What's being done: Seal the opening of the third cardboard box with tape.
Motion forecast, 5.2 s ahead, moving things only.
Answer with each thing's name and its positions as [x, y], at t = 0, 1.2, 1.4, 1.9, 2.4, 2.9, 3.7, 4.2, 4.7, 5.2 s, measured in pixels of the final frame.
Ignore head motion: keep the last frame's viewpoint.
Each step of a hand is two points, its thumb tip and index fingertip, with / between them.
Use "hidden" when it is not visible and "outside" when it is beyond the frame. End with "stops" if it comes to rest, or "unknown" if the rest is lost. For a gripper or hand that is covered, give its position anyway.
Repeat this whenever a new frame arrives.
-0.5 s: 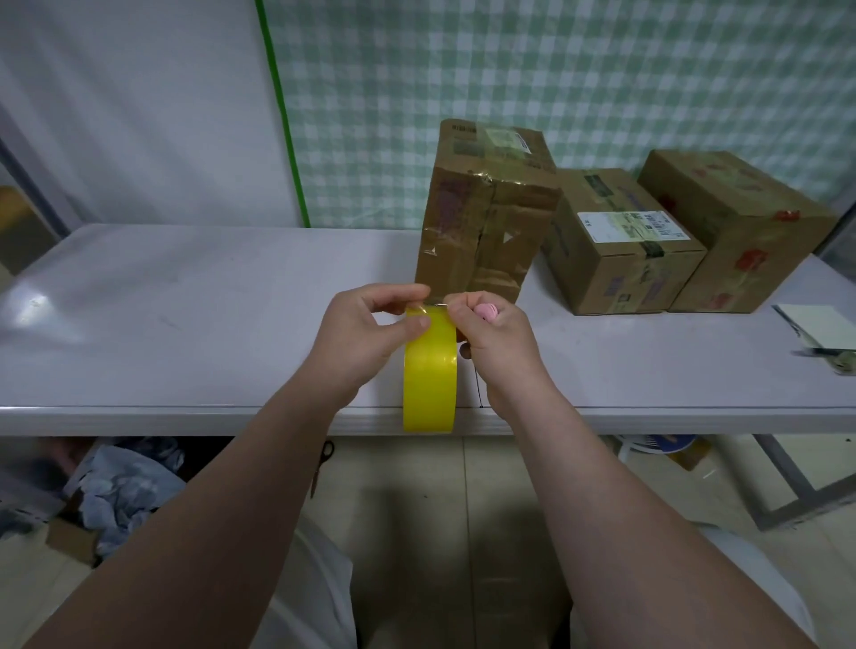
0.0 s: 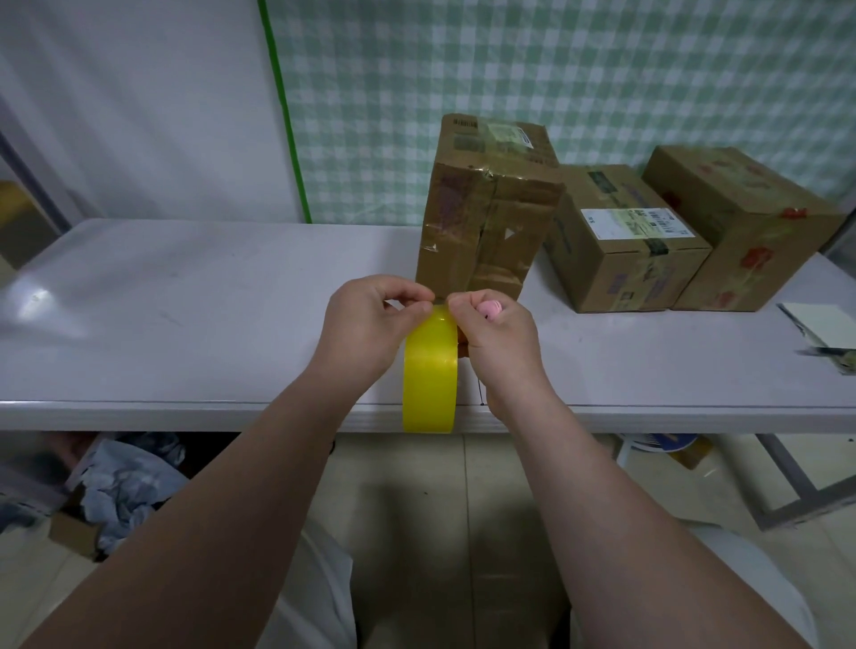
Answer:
yellow tape roll: [431, 369] [430, 377] [430, 378] [428, 376] [428, 374] [427, 374] [422, 376] [285, 313] [259, 328] [256, 325]
small pink box cutter: [490, 309] [482, 321] [481, 322] [482, 317] [483, 317] [486, 318] [486, 318] [425, 343] [339, 333] [347, 330]
left hand: [426, 299]/[435, 292] [426, 315]/[430, 301] [426, 315]/[430, 301] [426, 316]/[435, 301] [426, 312]/[429, 296] [417, 313]/[425, 302] [428, 307]/[416, 326] [337, 296]/[322, 310] [311, 324]/[290, 324] [480, 172]/[448, 115]
right hand: [448, 296]/[439, 308] [439, 315]/[432, 306] [439, 315]/[431, 307] [434, 316]/[431, 305] [435, 312]/[435, 301] [436, 316]/[434, 308] [435, 311]/[450, 323] [414, 341]/[422, 323] [331, 334]/[372, 310] [559, 164]/[585, 159]

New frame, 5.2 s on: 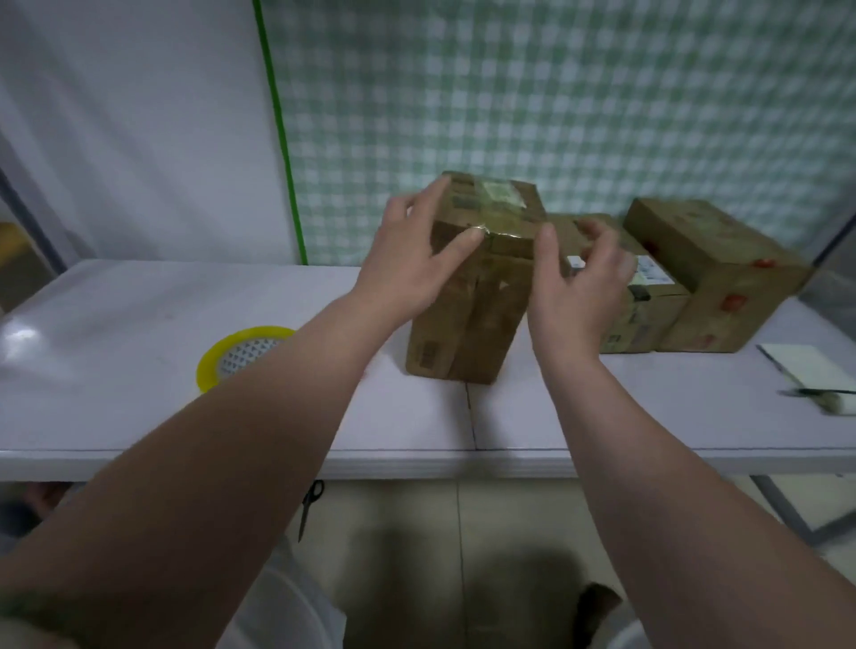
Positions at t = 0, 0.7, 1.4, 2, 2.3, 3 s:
taped cardboard box with white label marked 2-1-3: [479, 277] [470, 273] [469, 329] [494, 315] [511, 307] [528, 272]
left hand: [475, 229]/[445, 176] [485, 271]/[459, 195] [396, 234]/[415, 287] [429, 235]/[407, 237] [538, 333]/[485, 274] [497, 279]/[486, 247]
right hand: [548, 224]/[572, 218] [479, 253]/[507, 205] [532, 309]/[556, 321] [567, 316]/[595, 323] [555, 320]/[585, 323] [541, 320]/[552, 303]

